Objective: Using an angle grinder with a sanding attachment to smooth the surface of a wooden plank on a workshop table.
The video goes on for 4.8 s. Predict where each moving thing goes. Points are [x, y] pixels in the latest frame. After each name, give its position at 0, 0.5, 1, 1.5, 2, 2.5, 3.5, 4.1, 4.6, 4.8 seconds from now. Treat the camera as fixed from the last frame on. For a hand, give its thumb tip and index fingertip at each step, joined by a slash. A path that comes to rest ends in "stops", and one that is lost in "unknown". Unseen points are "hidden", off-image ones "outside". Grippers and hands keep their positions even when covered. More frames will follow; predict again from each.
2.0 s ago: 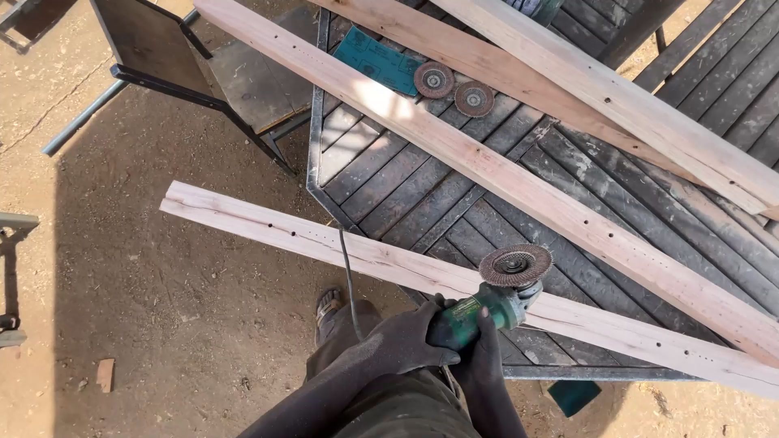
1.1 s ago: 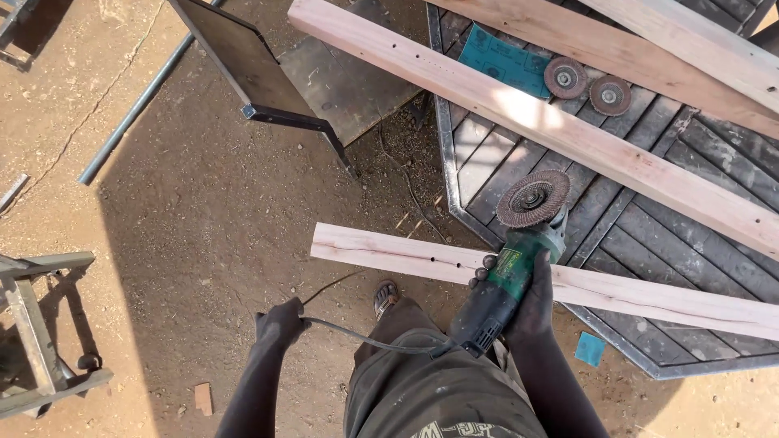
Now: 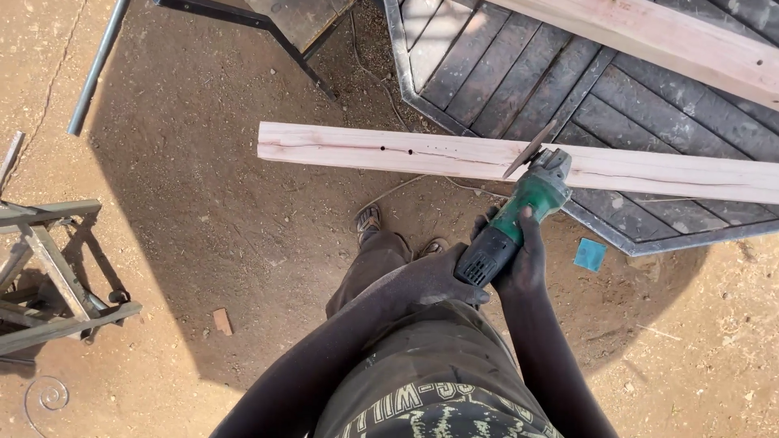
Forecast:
green angle grinder: [517, 213] [422, 189] [297, 156] [339, 167] [280, 169] [297, 174] [343, 195] [309, 185] [449, 188] [529, 196]
black power cord: hidden hidden hidden hidden hidden hidden hidden hidden [406, 245] [477, 246]
left hand: [492, 303]/[478, 260] [406, 258]/[404, 240] [302, 184]/[316, 210] [326, 192]/[341, 208] [292, 188]/[295, 208] [309, 187]/[308, 207] [344, 229]/[324, 247] [239, 142]/[238, 144] [331, 162]/[325, 137] [393, 170]/[385, 139]
right hand: [521, 210]/[503, 205] [395, 195]/[426, 192] [281, 177]/[313, 162] [308, 178]/[343, 180] [248, 184]/[275, 170] [270, 196]/[295, 177] [310, 202]/[350, 194] [296, 201]/[329, 186] [427, 198]/[463, 194] [506, 204]/[542, 202]

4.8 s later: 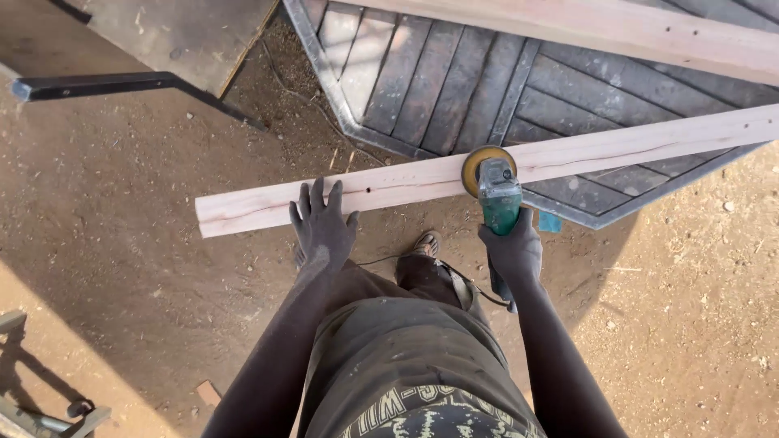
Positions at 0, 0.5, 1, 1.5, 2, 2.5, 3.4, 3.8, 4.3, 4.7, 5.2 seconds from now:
green angle grinder: [500, 213] [616, 193] [555, 172] [629, 168] [702, 166] [754, 154] outside [658, 164] outside [668, 160] outside
pale cracked wooden plank: [511, 164] [538, 160] [527, 156] [537, 155] [585, 152] [587, 154] [559, 159] [556, 159] [550, 161] [559, 158] [571, 154]
black power cord: [465, 280] [554, 251] [518, 203] [571, 235] [666, 229] [704, 227] [667, 231] [678, 229] [692, 227] [701, 226] [712, 225]
left hand: [356, 216]/[339, 186] [397, 208]/[376, 171] [395, 209]/[375, 174] [396, 206]/[378, 173] [476, 194]/[449, 156] [532, 180]/[521, 172] [525, 185]/[496, 166] [515, 183]/[496, 168] [527, 183]/[496, 165] [534, 181]/[507, 167] [551, 178]/[542, 143]
right hand: [481, 227]/[513, 215] [591, 202]/[620, 202] [544, 195]/[572, 179] [605, 184]/[637, 178] [687, 186]/[712, 176] [733, 171]/[758, 165] [768, 150]/outside [658, 188]/[671, 168] outside [669, 185]/[682, 166] [771, 167]/outside

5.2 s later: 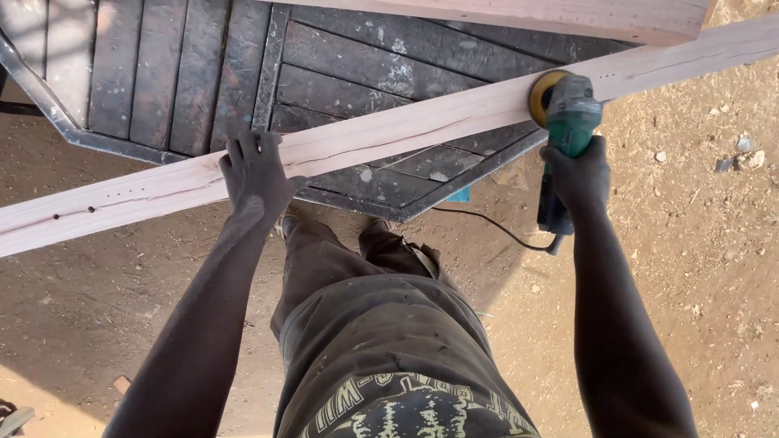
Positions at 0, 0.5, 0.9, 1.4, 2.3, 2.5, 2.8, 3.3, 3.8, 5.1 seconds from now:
green angle grinder: [568, 136] [531, 182] [508, 181] [501, 199] [436, 149] [479, 155] [558, 162] [466, 165] [529, 162] [477, 163]
pale cracked wooden plank: [310, 152] [316, 122] [278, 107] [282, 103] [303, 112] [298, 112] [299, 113] [302, 115] [289, 112] [289, 112]
pinkish wooden plank with drilled holes: [426, 5] [426, 5] [426, 5] outside outside stops
black power cord: [493, 221] [455, 254] [450, 244] [447, 235] [465, 228] [469, 226] [474, 224] [448, 231] [420, 240] [398, 250]
left hand: [304, 180]/[275, 142] [293, 150]/[290, 99] [219, 134]/[212, 80] [369, 40]/outside [301, 81]/[290, 71] [296, 80]/[289, 82] [294, 81]/[288, 83] [295, 82]/[289, 87] [445, 198]/[435, 159] [379, 199]/[366, 184]
right hand: [543, 152]/[578, 148] [501, 193]/[536, 191] [476, 200]/[517, 188] [478, 211]/[501, 206] [425, 177]/[457, 152] [459, 175]/[497, 161] [530, 171]/[569, 174] [450, 186]/[485, 168] [503, 157]/[517, 165] [465, 169]/[471, 165]

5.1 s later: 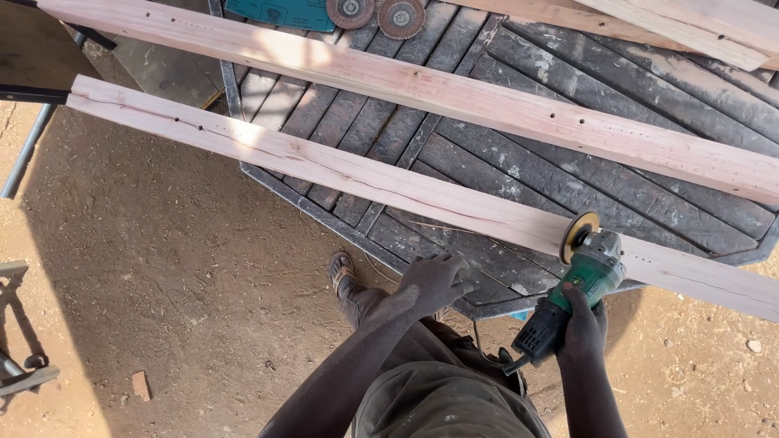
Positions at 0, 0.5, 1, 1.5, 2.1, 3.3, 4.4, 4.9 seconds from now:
green angle grinder: [578, 286] [576, 294] [547, 280] [721, 354] [575, 267] [616, 219] stops
pale cracked wooden plank: [404, 189] [417, 193] [417, 194] [416, 193] [422, 194] [431, 194] stops
black power cord: [477, 341] [496, 339] [526, 355] [552, 369] hidden [590, 314] [591, 313] [583, 315]
left hand: [473, 287]/[463, 270] [429, 205]/[408, 194] [433, 206]/[408, 193] [433, 206]/[409, 192] [428, 206]/[410, 200] [432, 205]/[413, 199] [426, 203]/[412, 195] [422, 200]/[412, 190]
right hand: [566, 287]/[570, 285] [545, 295]/[575, 299] [531, 302]/[564, 288] [685, 344]/[724, 366] [559, 291]/[591, 278] [592, 235]/[627, 233] stops

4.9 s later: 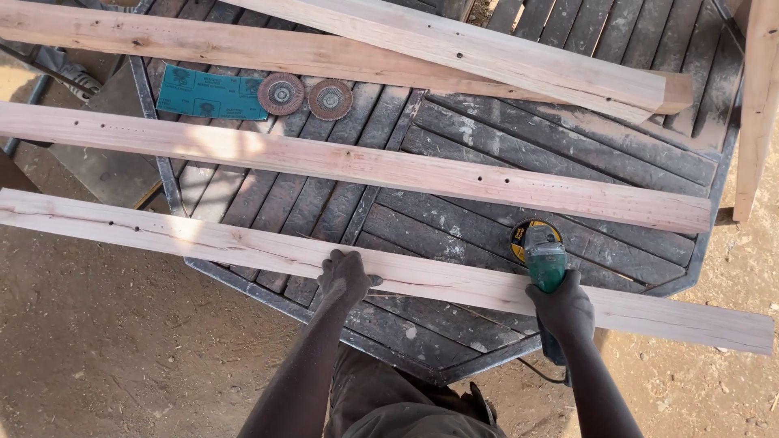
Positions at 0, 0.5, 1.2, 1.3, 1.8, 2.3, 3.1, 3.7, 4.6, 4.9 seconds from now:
green angle grinder: [547, 271] [546, 271] [546, 271] [547, 269] [547, 271] [549, 271] [573, 332] [550, 330] [565, 354] [548, 342]
pale cracked wooden plank: [371, 269] [370, 271] [369, 269] [372, 270] [372, 271] [371, 273] [381, 283] [381, 283] [403, 275] [405, 274]
black power cord: [538, 372] [538, 374] [537, 372] [539, 372] [539, 372] [539, 374] [509, 399] [481, 423] [519, 394] [519, 381]
left hand: [368, 275]/[358, 265] [366, 275]/[358, 264] [367, 275]/[358, 264] [368, 274]/[358, 265] [369, 274]/[360, 266] [371, 273]/[359, 262] [536, 401]/[519, 380] [509, 430]/[497, 378] [415, 282]/[395, 264] [414, 282]/[395, 262]
right hand: [528, 289]/[560, 285] [528, 288]/[561, 285] [527, 287]/[561, 284] [528, 288]/[561, 283] [529, 287]/[562, 284] [531, 288]/[566, 283] [578, 324]/[554, 314] [532, 324]/[543, 323] [538, 363]/[576, 361] [533, 364]/[564, 353]

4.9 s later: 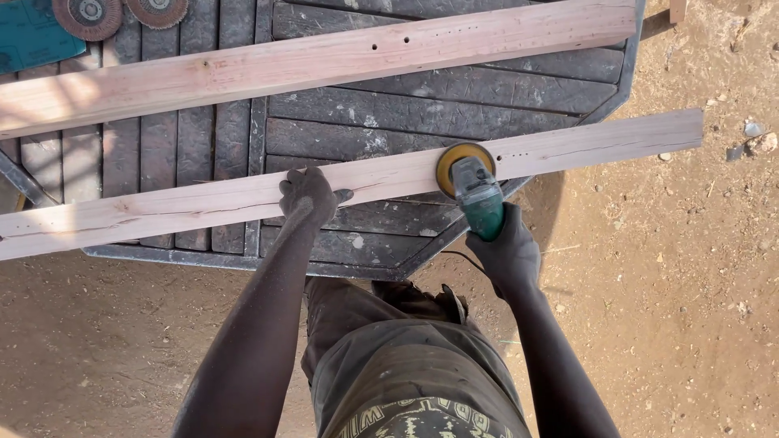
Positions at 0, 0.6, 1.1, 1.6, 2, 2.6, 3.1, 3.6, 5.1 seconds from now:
green angle grinder: [482, 209] [486, 219] [552, 201] [454, 208] [654, 161] [666, 162] [693, 179] [716, 186] [595, 194]
pale cracked wooden plank: [296, 192] [302, 198] [276, 202] [293, 207] [323, 193] [341, 186] stops
black power cord: [463, 255] [457, 267] [475, 275] [462, 276] [553, 249] [599, 261] [591, 249] [588, 256] [571, 252]
left hand: [340, 195]/[314, 181] [343, 195]/[314, 180] [346, 193]/[318, 179] [346, 195]/[316, 179] [338, 200]/[310, 185] [344, 199]/[310, 196] stops
right hand: [471, 236]/[500, 215] [471, 242]/[501, 224] [525, 211]/[562, 210] [446, 238]/[474, 214] [629, 171]/[665, 169] [651, 183]/[677, 177] [669, 190]/[697, 195] [693, 194]/[720, 199] [588, 221]/[612, 204]

